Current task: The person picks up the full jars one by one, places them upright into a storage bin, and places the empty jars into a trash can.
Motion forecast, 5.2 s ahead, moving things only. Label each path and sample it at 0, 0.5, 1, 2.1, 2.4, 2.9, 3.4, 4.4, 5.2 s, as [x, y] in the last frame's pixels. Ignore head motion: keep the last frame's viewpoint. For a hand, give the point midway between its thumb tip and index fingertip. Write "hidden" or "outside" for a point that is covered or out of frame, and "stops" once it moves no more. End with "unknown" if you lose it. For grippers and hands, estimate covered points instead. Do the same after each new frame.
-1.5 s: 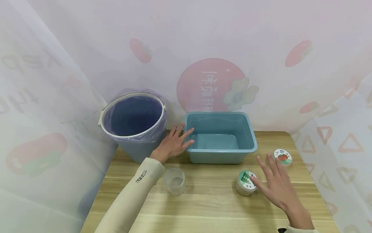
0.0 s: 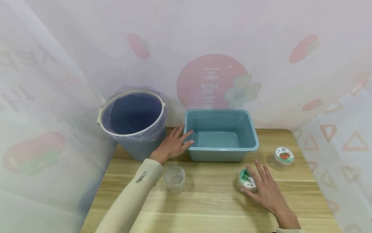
jar with green-and-white lid label: [247, 181] [247, 181] [247, 180] [250, 178] [253, 173] [255, 159] [248, 137] [227, 129] [225, 137]
right hand: [236, 176] [233, 178] [234, 177] [237, 175] [239, 170] [241, 154] [234, 136] [214, 126] [213, 132]

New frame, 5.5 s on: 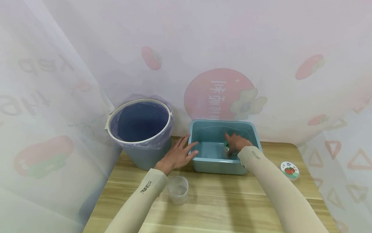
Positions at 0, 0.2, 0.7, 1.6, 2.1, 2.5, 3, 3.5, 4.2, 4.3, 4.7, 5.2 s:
right hand: [219, 146] [219, 148] [214, 140] [224, 143] [237, 149] [247, 152] [259, 153] [271, 156] [277, 157] [277, 157] [274, 159] [271, 161]

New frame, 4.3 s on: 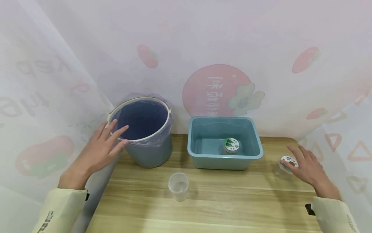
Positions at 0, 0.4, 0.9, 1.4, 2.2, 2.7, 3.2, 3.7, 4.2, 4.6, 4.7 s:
jar with red tomato lid label: [286, 166] [286, 166] [286, 166] [284, 165] [285, 165] [285, 163] [285, 154] [276, 144] [248, 133] [215, 127] [209, 127]
left hand: [122, 134] [111, 133] [110, 133] [113, 133] [118, 135] stops
right hand: [276, 152] [274, 154] [271, 157] [270, 159] [271, 160] [271, 158] [272, 150] [261, 140] [232, 131] [201, 130] [196, 129]

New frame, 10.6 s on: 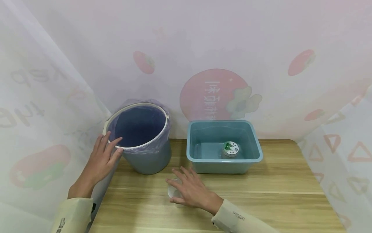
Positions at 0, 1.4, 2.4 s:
clear empty plastic jar: [176, 192] [175, 191] [157, 156]
right hand: [162, 188] [160, 188] [140, 155]

